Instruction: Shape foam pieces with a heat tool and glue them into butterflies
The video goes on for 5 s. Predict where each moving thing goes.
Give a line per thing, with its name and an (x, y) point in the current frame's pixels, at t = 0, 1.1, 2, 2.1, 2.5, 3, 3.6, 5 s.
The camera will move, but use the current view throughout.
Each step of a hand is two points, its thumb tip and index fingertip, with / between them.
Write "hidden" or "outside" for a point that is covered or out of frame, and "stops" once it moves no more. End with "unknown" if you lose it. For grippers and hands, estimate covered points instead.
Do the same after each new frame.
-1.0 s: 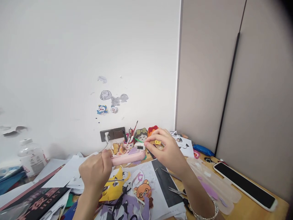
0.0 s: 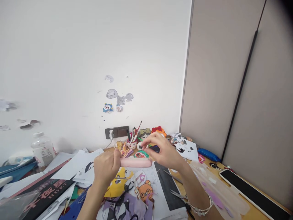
pink hair straightener: (131, 163) (149, 154) (208, 125) (201, 125) (152, 138) (137, 161) (136, 167) (142, 170)
small purple foam oval: hidden hidden (138, 208) (138, 209) (114, 162) (104, 162) (112, 169) (126, 205)
left hand: (117, 151)/(117, 160) (134, 145)/(137, 147) outside/(141, 204) (137, 219)/(141, 204) (117, 168)/(115, 157) (105, 166)/(102, 155) (115, 170)/(116, 160) (108, 214)/(117, 195)
right hand: (147, 149)/(142, 147) (134, 159)/(133, 157) (183, 132)/(187, 131) (179, 132)/(182, 135) (153, 148)/(154, 150) (140, 167)/(148, 171) (138, 175)/(149, 172) (146, 172)/(156, 174)

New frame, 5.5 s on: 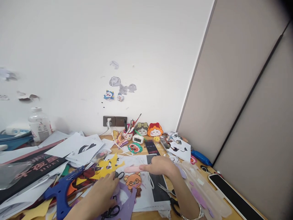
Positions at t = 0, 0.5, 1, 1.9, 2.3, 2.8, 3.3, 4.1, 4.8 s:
pink hair straightener: (139, 169) (139, 168) (141, 152) (144, 150) (141, 154) (137, 145) (138, 148) (123, 161) (126, 155)
small purple foam oval: (115, 189) (115, 191) hidden hidden hidden hidden (99, 162) (110, 155) (109, 153)
left hand: (111, 200)/(118, 187) (110, 197)/(117, 186) (108, 202)/(117, 189) (110, 203)/(119, 194) (110, 204)/(119, 194) (110, 204)/(120, 193) (98, 164)/(105, 148) (107, 161)/(117, 143) unknown
right hand: (140, 166)/(152, 170) (140, 165)/(153, 172) (143, 155)/(147, 153) (145, 156)/(148, 154) (143, 159)/(147, 157) (140, 149)/(143, 148) (141, 149)/(146, 153) (129, 163)/(132, 163) (133, 158)/(134, 159)

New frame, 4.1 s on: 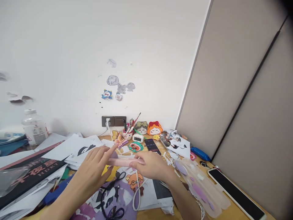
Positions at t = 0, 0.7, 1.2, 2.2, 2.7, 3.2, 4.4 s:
pink hair straightener: (125, 162) (128, 156) (127, 158) (142, 138) (153, 131) (165, 124) (177, 123)
small purple foam oval: (112, 156) (111, 154) (110, 153) (129, 130) hidden hidden (139, 161)
right hand: (132, 163)/(135, 163) (135, 158)/(136, 159) (135, 160)/(135, 160) (145, 142)/(145, 145) unknown

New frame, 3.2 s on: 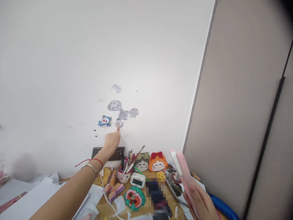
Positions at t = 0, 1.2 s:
pink hair straightener: (185, 177) (221, 198)
left hand: (121, 140)/(118, 136) outside/(149, 217)
right hand: (194, 183)/(182, 184) (237, 209)/(209, 210)

